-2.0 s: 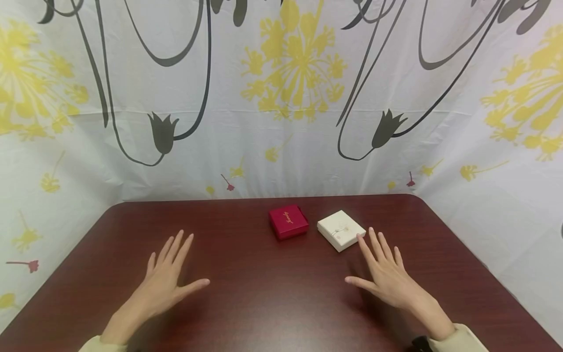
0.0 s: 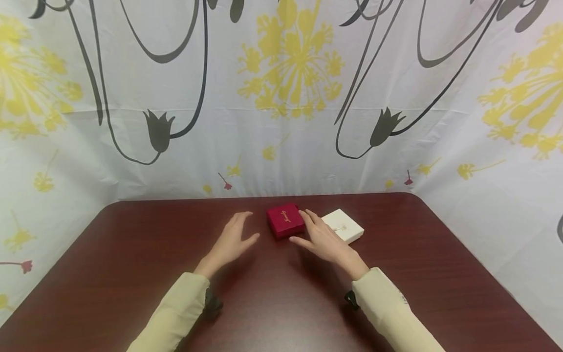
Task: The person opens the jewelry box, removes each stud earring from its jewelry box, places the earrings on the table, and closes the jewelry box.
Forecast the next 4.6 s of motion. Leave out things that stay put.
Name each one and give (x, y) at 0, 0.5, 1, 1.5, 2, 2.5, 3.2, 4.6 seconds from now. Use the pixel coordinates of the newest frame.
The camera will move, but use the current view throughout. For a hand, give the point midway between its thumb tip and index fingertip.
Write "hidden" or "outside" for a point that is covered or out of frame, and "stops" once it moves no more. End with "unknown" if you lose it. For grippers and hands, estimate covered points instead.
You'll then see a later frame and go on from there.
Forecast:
red jewelry box lid with gold lettering: (285, 218) (285, 218) (285, 218) (285, 217) (285, 217) (285, 219) (283, 228) (278, 247)
red jewelry box base with black cushion: (287, 230) (287, 230) (287, 230) (284, 228) (284, 228) (284, 231) (283, 239) (277, 260)
left hand: (260, 224) (268, 223) (273, 224) (278, 224) (280, 223) (280, 227) (281, 235) (274, 251)
right hand: (301, 226) (297, 221) (295, 221) (292, 224) (290, 224) (289, 228) (291, 237) (288, 250)

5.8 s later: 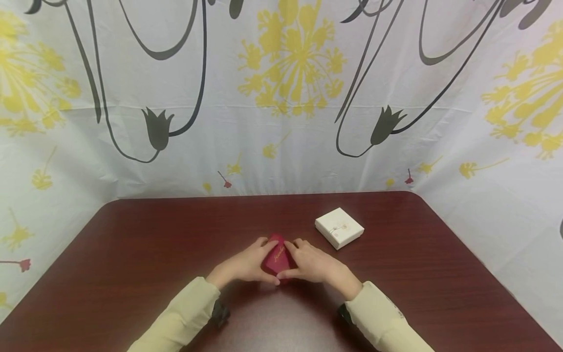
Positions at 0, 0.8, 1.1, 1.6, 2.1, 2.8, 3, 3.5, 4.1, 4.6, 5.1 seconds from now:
red jewelry box lid with gold lettering: (278, 256) (280, 257) (280, 257) (279, 264) (279, 266) (278, 268) stops
red jewelry box base with black cushion: (278, 269) (280, 272) (280, 272) (279, 278) (279, 281) (278, 283) stops
left hand: (284, 261) (287, 265) (285, 264) (283, 267) (280, 269) (274, 273) stops
right hand: (287, 260) (291, 266) (291, 265) (287, 267) (288, 270) (287, 272) (287, 273) (281, 275) (278, 274) stops

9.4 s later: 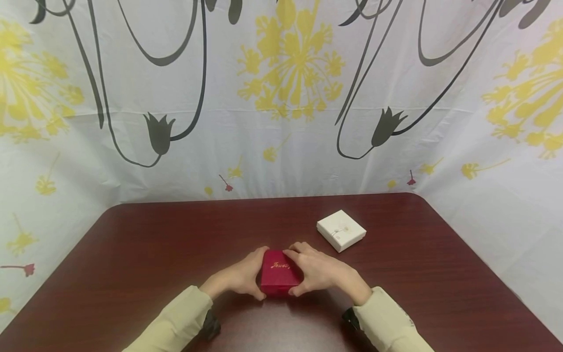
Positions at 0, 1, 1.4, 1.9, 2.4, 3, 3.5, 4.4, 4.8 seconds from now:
red jewelry box lid with gold lettering: (281, 268) (282, 264) (285, 259) (289, 246) (290, 235) stops
red jewelry box base with black cushion: (281, 286) (281, 286) (282, 287) (282, 279) (282, 274) stops
right hand: (292, 272) (292, 268) (296, 264) (300, 251) (301, 240) stops

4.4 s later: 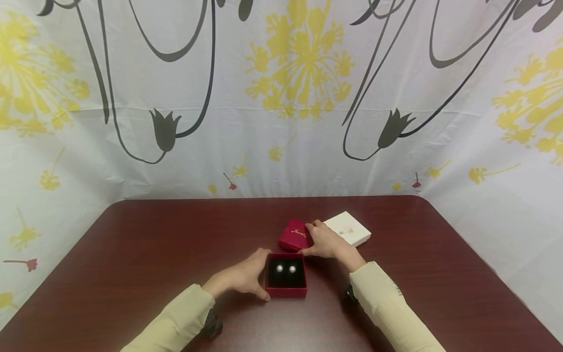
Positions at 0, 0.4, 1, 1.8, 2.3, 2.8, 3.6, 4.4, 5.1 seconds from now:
right hand: (308, 240) (307, 239) (305, 237) (301, 237) (297, 253) (299, 270) stops

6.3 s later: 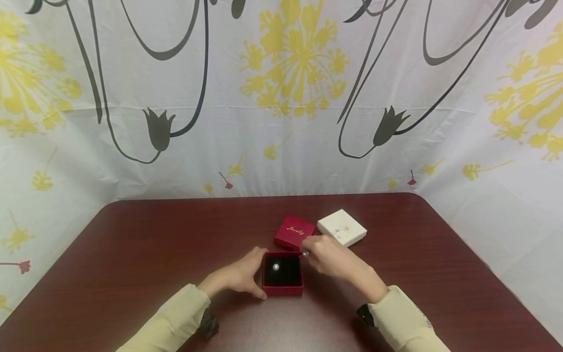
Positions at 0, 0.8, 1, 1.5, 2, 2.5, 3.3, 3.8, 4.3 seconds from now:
pearl stud earring: (305, 253) (324, 257) (327, 258) (329, 263) (328, 264) (328, 264) (329, 264) hidden hidden
right hand: (311, 255) (332, 258) (335, 259) (336, 262) (335, 264) (335, 264) (330, 263) (316, 256) (302, 257)

